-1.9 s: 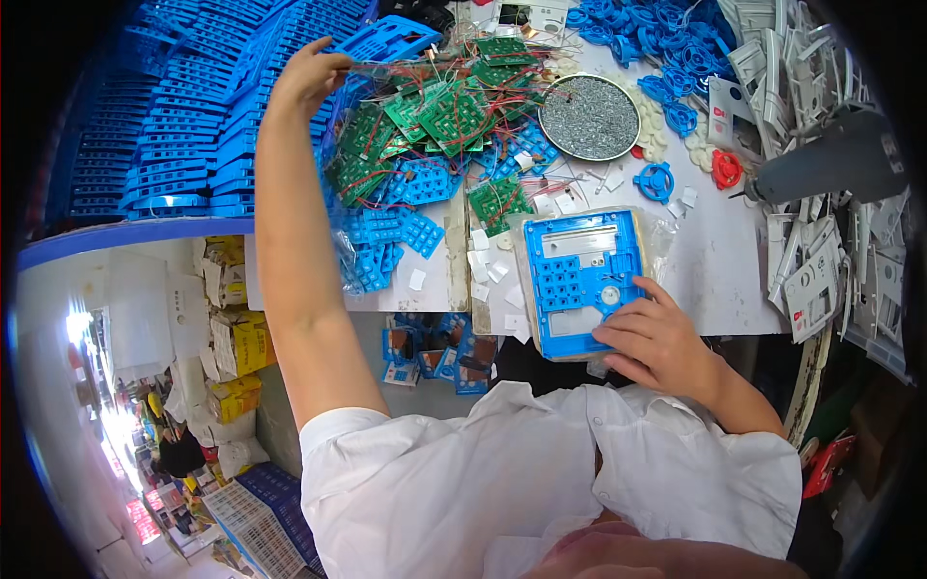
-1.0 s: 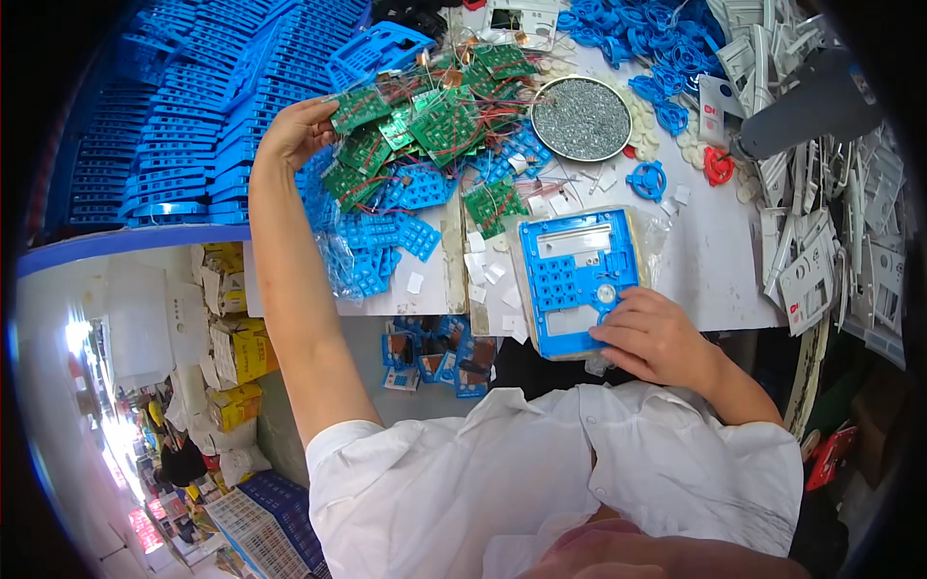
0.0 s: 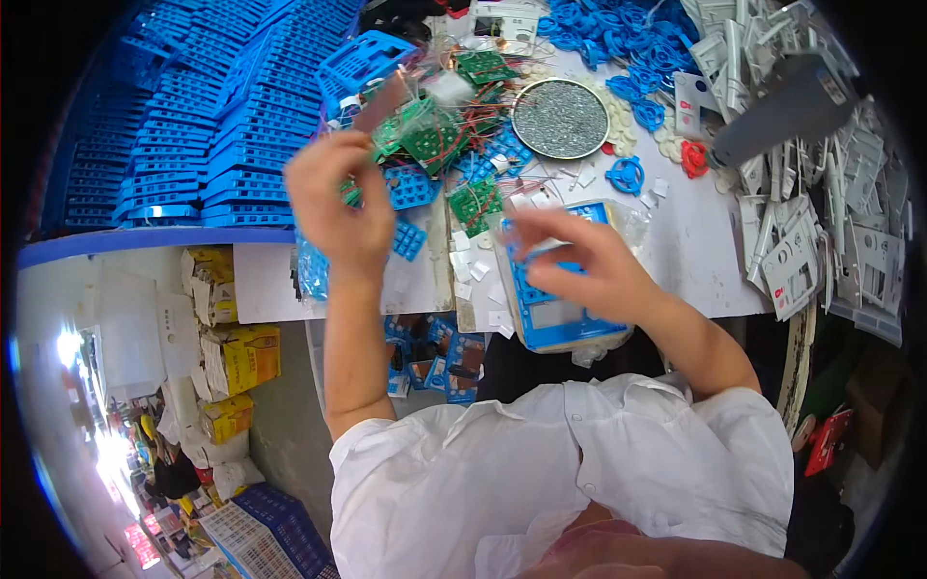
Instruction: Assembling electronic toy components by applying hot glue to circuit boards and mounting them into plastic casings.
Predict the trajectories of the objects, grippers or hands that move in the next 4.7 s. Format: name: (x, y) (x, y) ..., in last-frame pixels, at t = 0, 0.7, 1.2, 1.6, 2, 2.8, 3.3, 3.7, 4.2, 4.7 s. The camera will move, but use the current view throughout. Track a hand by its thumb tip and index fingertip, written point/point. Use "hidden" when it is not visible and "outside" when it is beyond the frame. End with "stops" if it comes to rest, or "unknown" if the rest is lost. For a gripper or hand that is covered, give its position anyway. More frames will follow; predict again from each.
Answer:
green and brown circuit board with wires: (381, 104) (401, 19) (507, 264) (497, 260) (491, 265) (453, 276) (457, 270) (519, 300) (549, 320) (587, 358)
left hand: (364, 152)/(358, 143) (409, 244)/(398, 211) (495, 279)/(493, 232) (484, 274)/(496, 255) (475, 272)/(484, 251) (433, 290)/(429, 248) (438, 282)/(448, 241) (503, 311)/(515, 279) (541, 327)/(555, 296) (572, 368)/(588, 338)
right hand: (530, 275)/(510, 222) outside (542, 263)/(517, 236) (586, 241)/(575, 232) (553, 261)/(552, 201) (594, 316)/(565, 240) (592, 331)/(555, 305) (769, 296)/(758, 276) (603, 326)/(595, 335) (591, 360)/(585, 346)

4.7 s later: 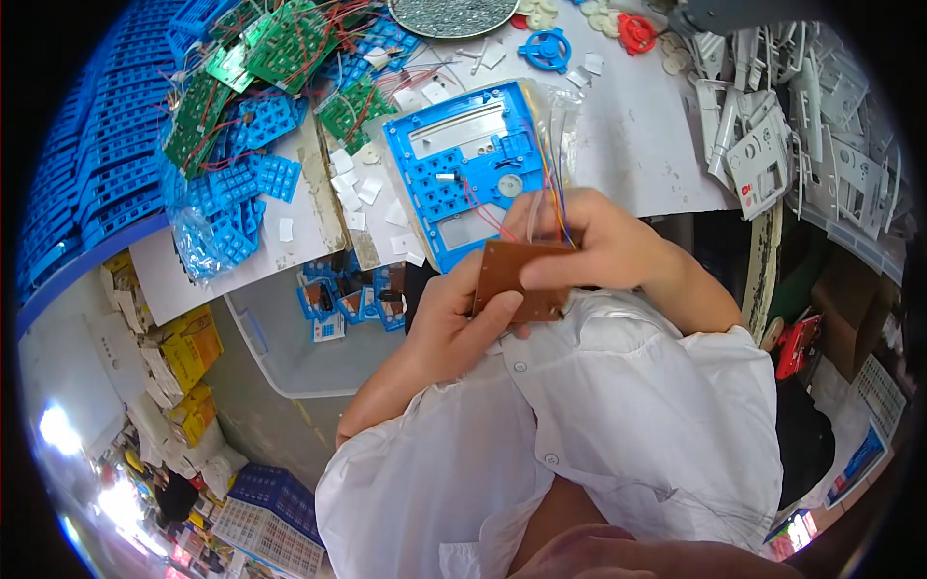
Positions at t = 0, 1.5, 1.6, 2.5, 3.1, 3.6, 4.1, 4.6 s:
green and brown circuit board with wires: (523, 281) (456, 185) (456, 184) (452, 183) (451, 181) (449, 180) (447, 184) (444, 177)
gray electric screwdriver: (739, 12) (739, 12) (739, 12) (739, 12) (739, 12) (739, 12) (739, 12) outside
left hand: (506, 294)/(520, 254) (502, 299)/(506, 248) (501, 300)/(505, 248) (441, 255)/(437, 209) (446, 259)/(442, 204) (430, 240)/(433, 200) (457, 14)/(444, 12) outside
right hand: (528, 288)/(518, 267) (449, 175)/(449, 146) (448, 175)/(448, 146) (459, 175)/(444, 111) (508, 233)/(481, 182) (501, 231)/(478, 181) (500, 232)/(479, 193) unknown

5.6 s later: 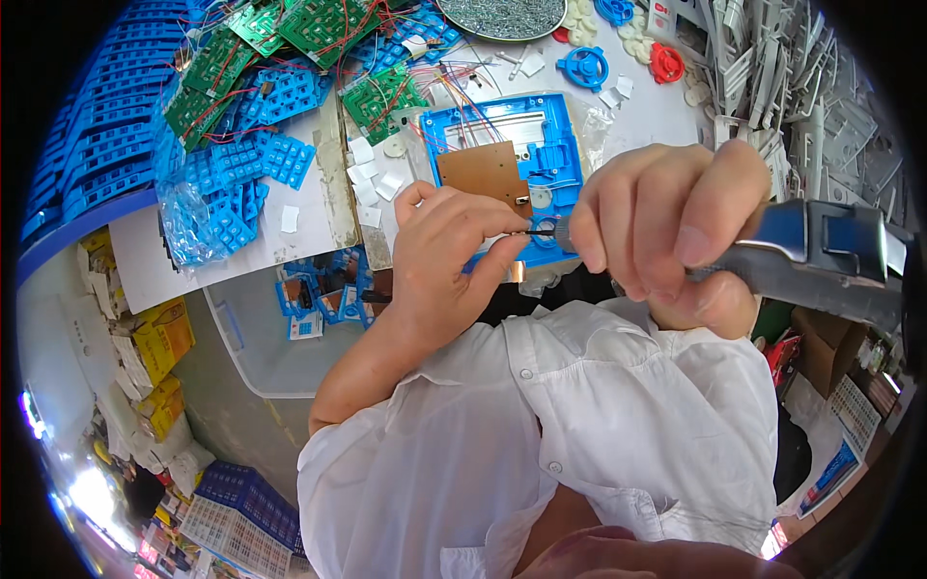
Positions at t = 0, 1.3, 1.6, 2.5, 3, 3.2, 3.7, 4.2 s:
gray electric screwdriver: (782, 253) (685, 221) (680, 286) (745, 161) (689, 169) (734, 104) (768, 222) (748, 237)
left hand: (519, 245)/(519, 233) (467, 219)/(467, 212) (474, 215)/(472, 209) (479, 93)/(479, 65) (506, 6)/(500, 8) outside (479, 224)/(481, 211) (477, 234)/(470, 219)
right hand: (716, 323)/(697, 244) (511, 258)/(519, 222) (490, 260)/(511, 254) (592, 182)/(591, 136) (506, 181)/(535, 157) (553, 154)/(552, 116) (668, 307)/(630, 209) (601, 323)/(578, 237)

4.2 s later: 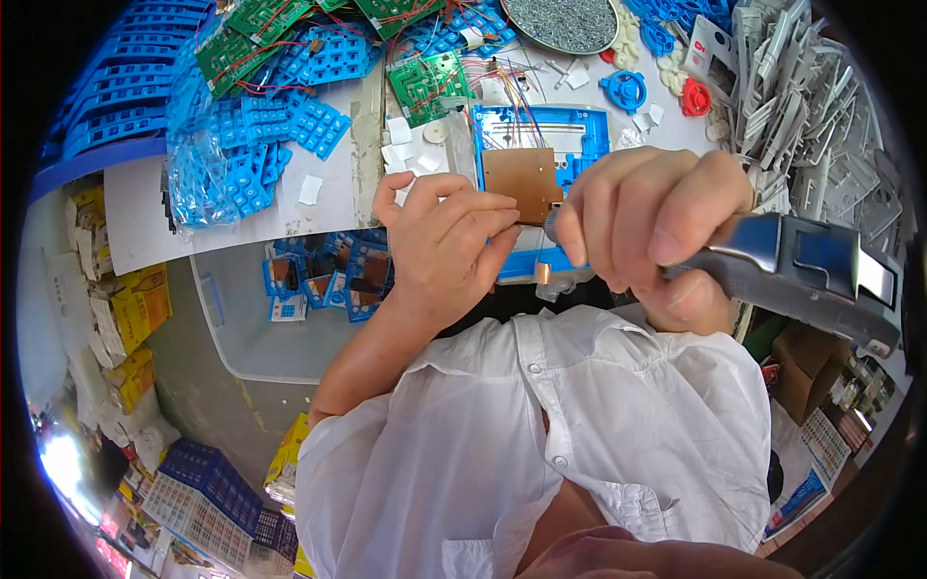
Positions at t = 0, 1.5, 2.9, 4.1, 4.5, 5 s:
gray electric screwdriver: (782, 268) (793, 102) stops
left hand: (509, 233)/(509, 216) (505, 263)/(513, 268) (489, 268)/(485, 256) (511, 238)/(511, 231) (517, 240)/(516, 236) (510, 226)/(510, 222)
right hand: (694, 323)/(673, 249) (652, 230)/(724, 180) (527, 231)/(535, 221) (542, 244)/(543, 223) stops

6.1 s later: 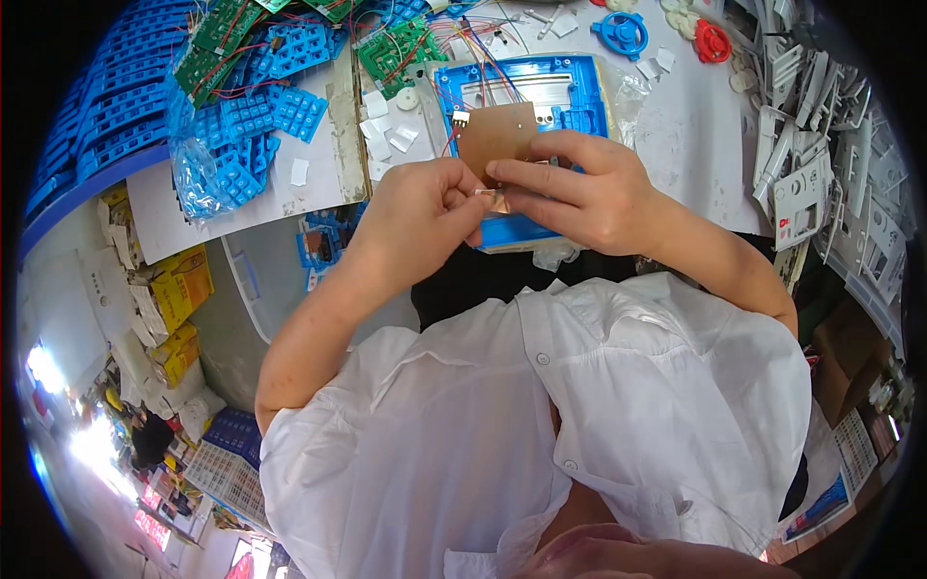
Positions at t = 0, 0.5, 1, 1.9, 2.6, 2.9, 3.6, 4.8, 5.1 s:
left hand: (485, 199)/(477, 207) (488, 205)/(478, 210) (487, 204)/(479, 212) (403, 202)/(406, 219) (385, 201)/(387, 212) (369, 172)/(361, 159) (477, 162)/(470, 153) (536, 243)/(571, 207) (545, 250)/(582, 230)
right hand: (541, 205)/(519, 192) (543, 244)/(522, 217) (544, 244)/(519, 212) (535, 242)/(513, 203) (527, 257)/(489, 205) (531, 253)/(515, 198) (538, 211)/(515, 161) (588, 244)/(589, 227) (596, 234)/(599, 220)

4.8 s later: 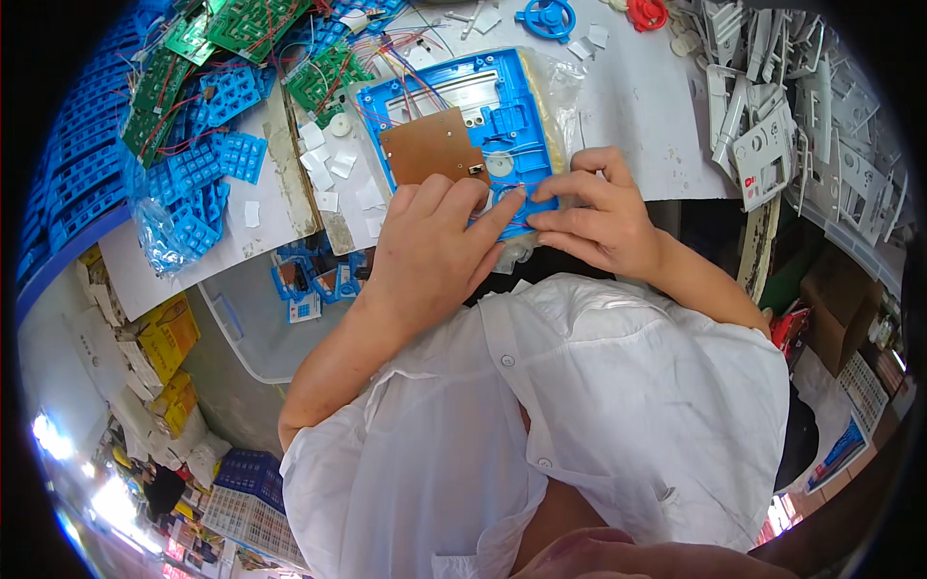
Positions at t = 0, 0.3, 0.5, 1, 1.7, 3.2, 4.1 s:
left hand: (490, 247)/(519, 204) (501, 252)/(535, 225) (499, 252)/(532, 225) (518, 257)/(527, 231) (452, 182)/(438, 135) (430, 96)/(420, 79) (435, 109)/(440, 94)
right hand: (545, 238)/(542, 221) (551, 227)/(552, 213) (557, 223)/(554, 213) (561, 219)/(562, 214) (454, 77)/(462, 65) (522, 144)/(525, 136) (494, 125)/(497, 112)

